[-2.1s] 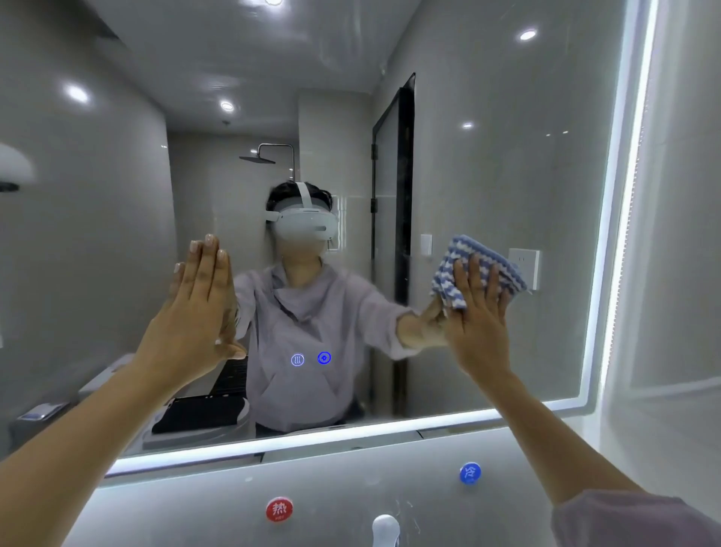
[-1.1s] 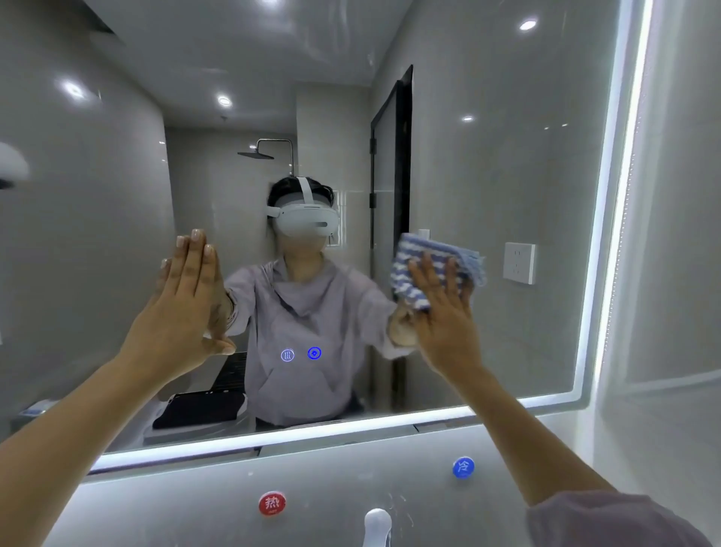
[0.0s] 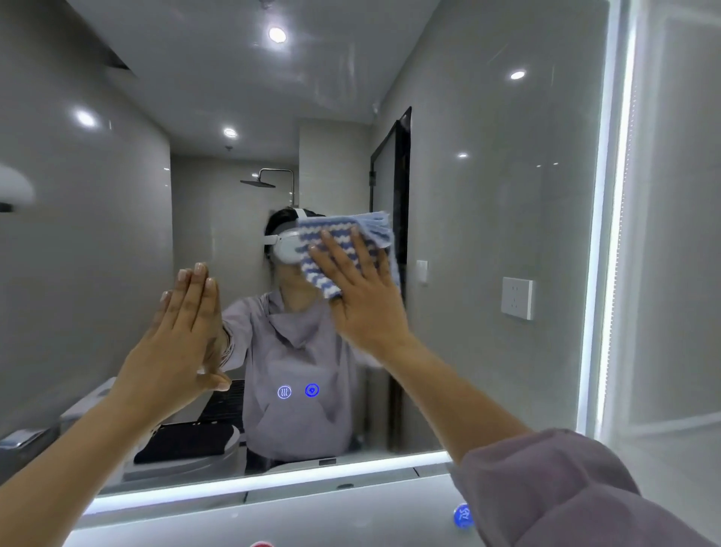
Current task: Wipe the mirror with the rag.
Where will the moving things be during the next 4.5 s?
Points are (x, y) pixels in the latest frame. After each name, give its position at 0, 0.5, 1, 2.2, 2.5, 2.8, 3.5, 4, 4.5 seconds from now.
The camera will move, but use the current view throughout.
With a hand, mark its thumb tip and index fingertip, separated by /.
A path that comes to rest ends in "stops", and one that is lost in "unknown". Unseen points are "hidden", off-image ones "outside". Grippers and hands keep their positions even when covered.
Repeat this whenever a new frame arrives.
blue and white striped rag: (347, 253) (476, 240) (298, 229) (402, 221) (300, 218) (348, 184) (334, 203) (312, 214) (469, 229)
left hand: (224, 407)/(205, 286) (231, 396)/(206, 284) (227, 406)/(205, 290) (224, 411)/(202, 295) (234, 392)/(208, 283) (228, 409)/(206, 292) (222, 416)/(203, 297) (226, 414)/(205, 295) (220, 417)/(202, 295)
right hand: (330, 285)/(321, 247) (445, 259)/(471, 225) (267, 264)/(269, 215) (367, 241)/(382, 201) (268, 251)/(269, 203) (331, 220)/(323, 180) (296, 232)/(305, 184) (293, 250)/(288, 209) (435, 251)/(457, 215)

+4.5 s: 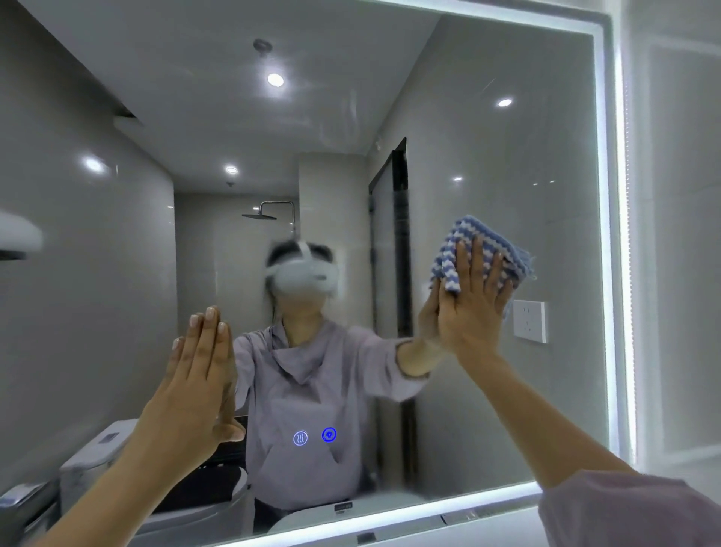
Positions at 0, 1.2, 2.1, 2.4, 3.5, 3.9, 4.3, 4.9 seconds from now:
blue and white striped rag: (479, 257) (430, 169) (364, 131) (421, 134) (362, 151) (225, 154) (332, 105) (264, 116)
left hand: (233, 470)/(213, 340) (239, 470)/(217, 336) (240, 461)/(212, 342) (240, 463)/(214, 341) (255, 293)/(192, 221) (257, 291)/(196, 222) (254, 293)/(197, 224) (250, 292)/(189, 223)
right hand: (446, 281)/(465, 244) (399, 190)/(417, 148) (343, 161)/(336, 117) (393, 153)/(407, 114) (328, 177)/(333, 129) (194, 187)/(181, 139) (309, 130)/(301, 86) (227, 142)/(220, 94)

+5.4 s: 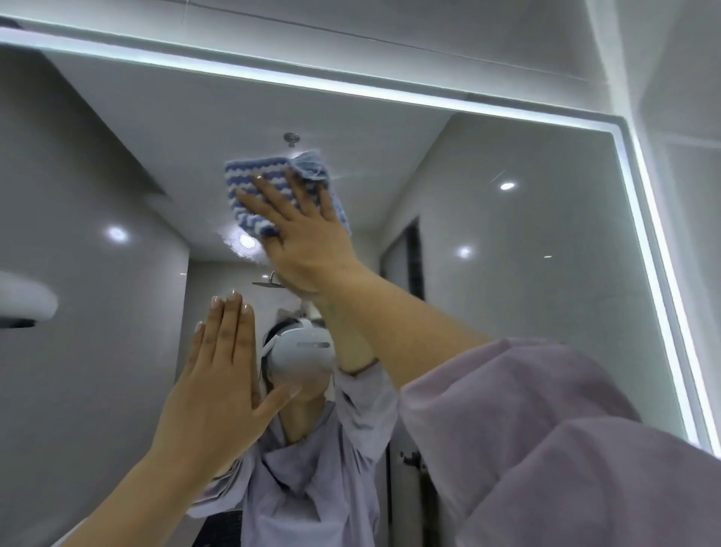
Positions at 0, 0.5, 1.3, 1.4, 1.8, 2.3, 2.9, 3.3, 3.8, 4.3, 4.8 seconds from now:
blue and white striped rag: (284, 196) (454, 188) (410, 276) (469, 267) (524, 275) (524, 275) (537, 309) (530, 302) (611, 259) (467, 277) (476, 246)
left hand: (297, 382)/(237, 302) (296, 382)/(235, 302) (296, 378)/(242, 306) (297, 378)/(242, 305) (297, 379)/(244, 303) (293, 373)/(243, 303) (483, 368)/(419, 299) (473, 380)/(414, 310) (476, 377)/(422, 311) stops
right hand: (261, 225)/(247, 185) (425, 208)/(437, 170) (391, 311)/(384, 268) (448, 299)/(448, 255) (494, 299)/(508, 259) (494, 299)/(502, 259) (512, 344)/(507, 297) (524, 340)/(506, 304) (585, 282)/(588, 245) (444, 310)/(437, 265) (462, 278)/(450, 240)

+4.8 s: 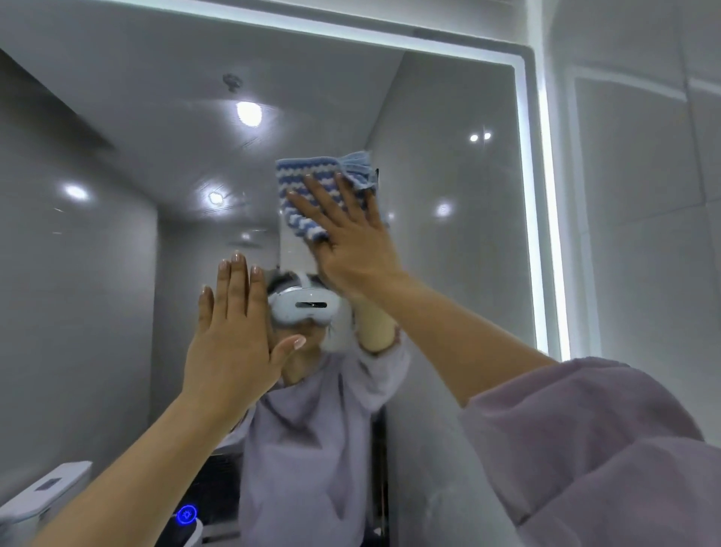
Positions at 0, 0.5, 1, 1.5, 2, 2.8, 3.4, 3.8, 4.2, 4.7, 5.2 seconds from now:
blue and white striped rag: (328, 195) (477, 209) (316, 190) (343, 164) (465, 166) (228, 166) (452, 150) (341, 183) (315, 214) (515, 209) (404, 263)
right hand: (311, 230)/(299, 189) (446, 236)/(457, 193) (283, 219)/(277, 173) (319, 192)/(310, 153) (433, 176)/(450, 142) (209, 198)/(184, 157) (423, 167)/(436, 128) (305, 210)/(308, 161) (293, 248)/(280, 206) (486, 227)/(507, 192) (369, 295)/(374, 244)

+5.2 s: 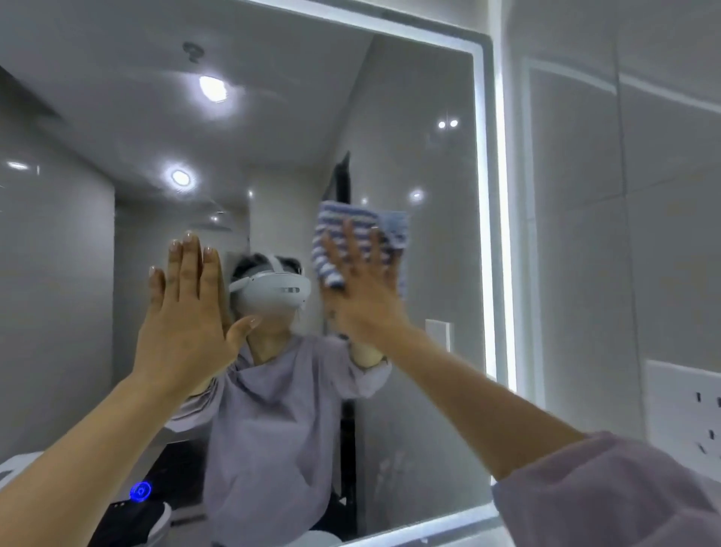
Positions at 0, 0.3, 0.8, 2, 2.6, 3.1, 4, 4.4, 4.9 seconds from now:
blue and white striped rag: (360, 245) (289, 282) (456, 259) (309, 336) (474, 325) (438, 335) (424, 428) (426, 433) (295, 502)
right hand: (326, 275)/(332, 226) (261, 318)/(255, 270) (429, 282)/(440, 245) (283, 366)/(281, 323) (450, 344)/(458, 312) (402, 358)/(424, 320) (401, 463)/(405, 416) (398, 460)/(418, 417) outside/(263, 491)

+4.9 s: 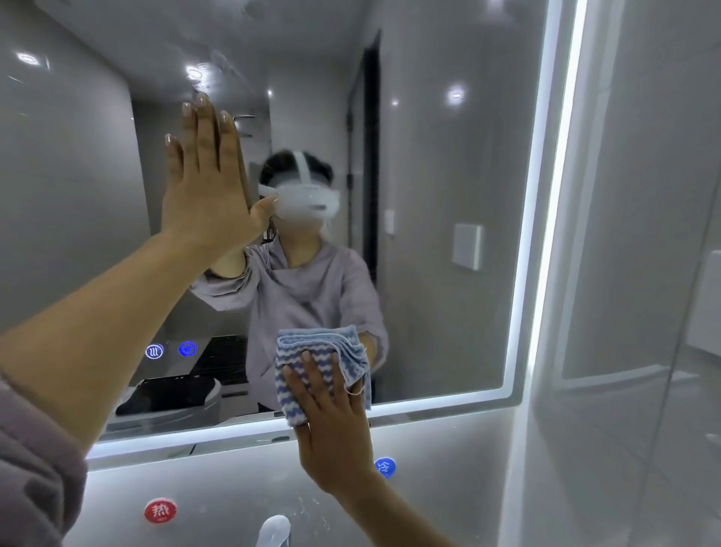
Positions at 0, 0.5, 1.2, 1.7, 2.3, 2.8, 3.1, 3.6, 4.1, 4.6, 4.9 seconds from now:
blue and white striped rag: (322, 371) (434, 364) (415, 367) (305, 387) (343, 378) (462, 361) (496, 353) (403, 343) (310, 344) (376, 333) (461, 321)
right hand: (297, 408)/(294, 360) (424, 398)/(416, 355) (391, 398)/(398, 353) (281, 430)/(275, 379) (327, 416)/(317, 372) (446, 391)/(446, 349) (472, 377)/(488, 339) (375, 372)/(380, 329) (285, 376)/(280, 334) (360, 361)/(350, 322) (434, 347)/(440, 308)

